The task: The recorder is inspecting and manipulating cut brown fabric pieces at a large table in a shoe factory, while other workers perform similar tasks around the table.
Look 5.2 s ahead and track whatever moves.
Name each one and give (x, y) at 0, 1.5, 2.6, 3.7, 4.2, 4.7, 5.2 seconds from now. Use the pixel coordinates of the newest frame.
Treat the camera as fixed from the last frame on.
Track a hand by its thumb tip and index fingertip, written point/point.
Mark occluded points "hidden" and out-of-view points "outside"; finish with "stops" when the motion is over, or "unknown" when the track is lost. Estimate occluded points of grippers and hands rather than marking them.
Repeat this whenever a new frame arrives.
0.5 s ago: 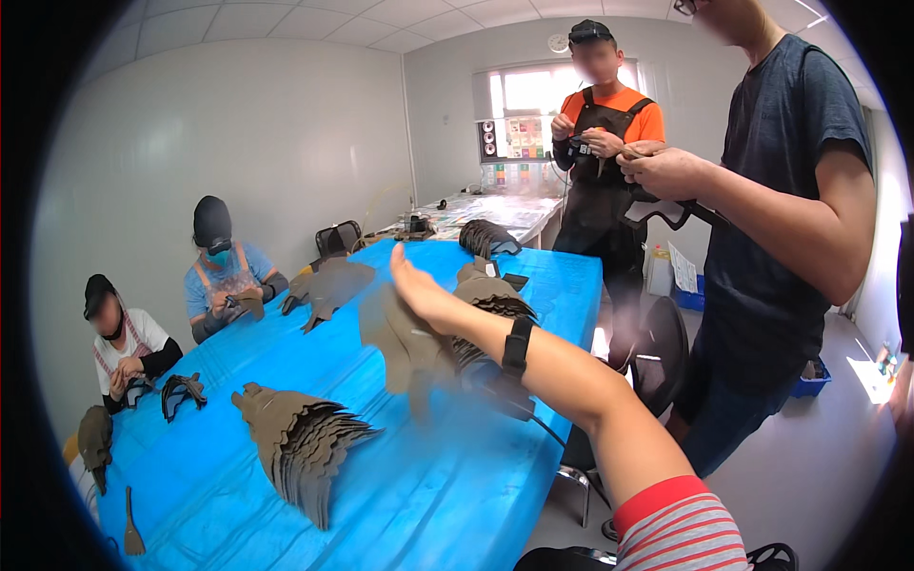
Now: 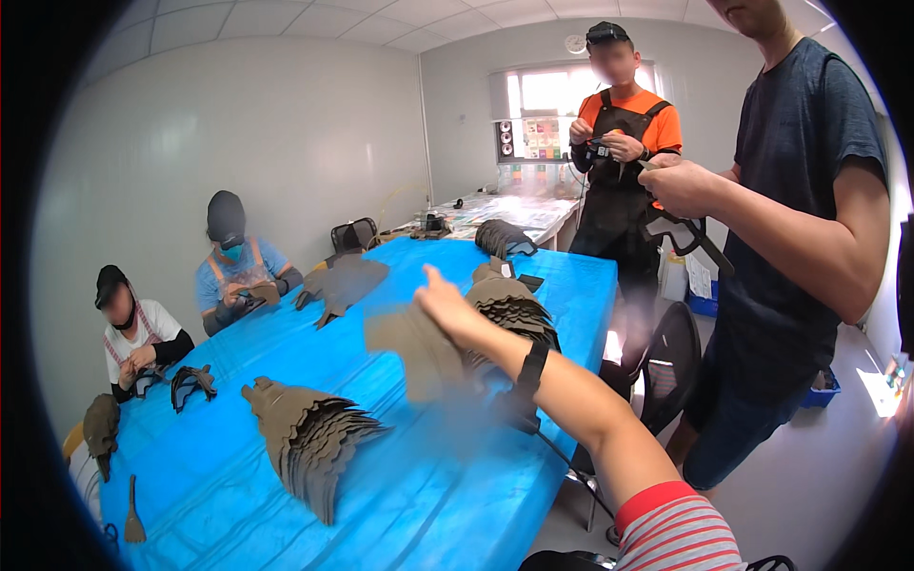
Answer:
brown cut fabric piece: (421, 350) (550, 250) (542, 254) (453, 316) hidden hidden hidden
right hand: (422, 288)/(433, 262) (582, 228)/(582, 206) (582, 227)/(576, 219) (511, 261)/(505, 250) outside outside outside

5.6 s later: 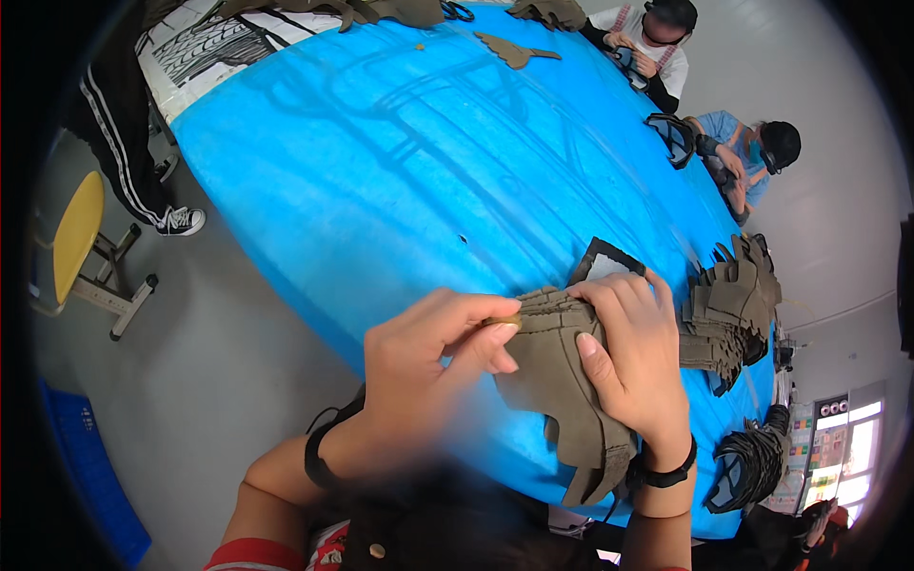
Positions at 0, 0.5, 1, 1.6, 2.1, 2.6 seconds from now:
small tan rubber eraser: (501, 321) (495, 314) (544, 372) (561, 387) (539, 345) (541, 368)
left hand: (500, 330)/(505, 307) (510, 326)/(510, 307) (540, 377)/(543, 352) (550, 393)/(561, 383) (539, 345)/(541, 337) (544, 371)/(547, 364)

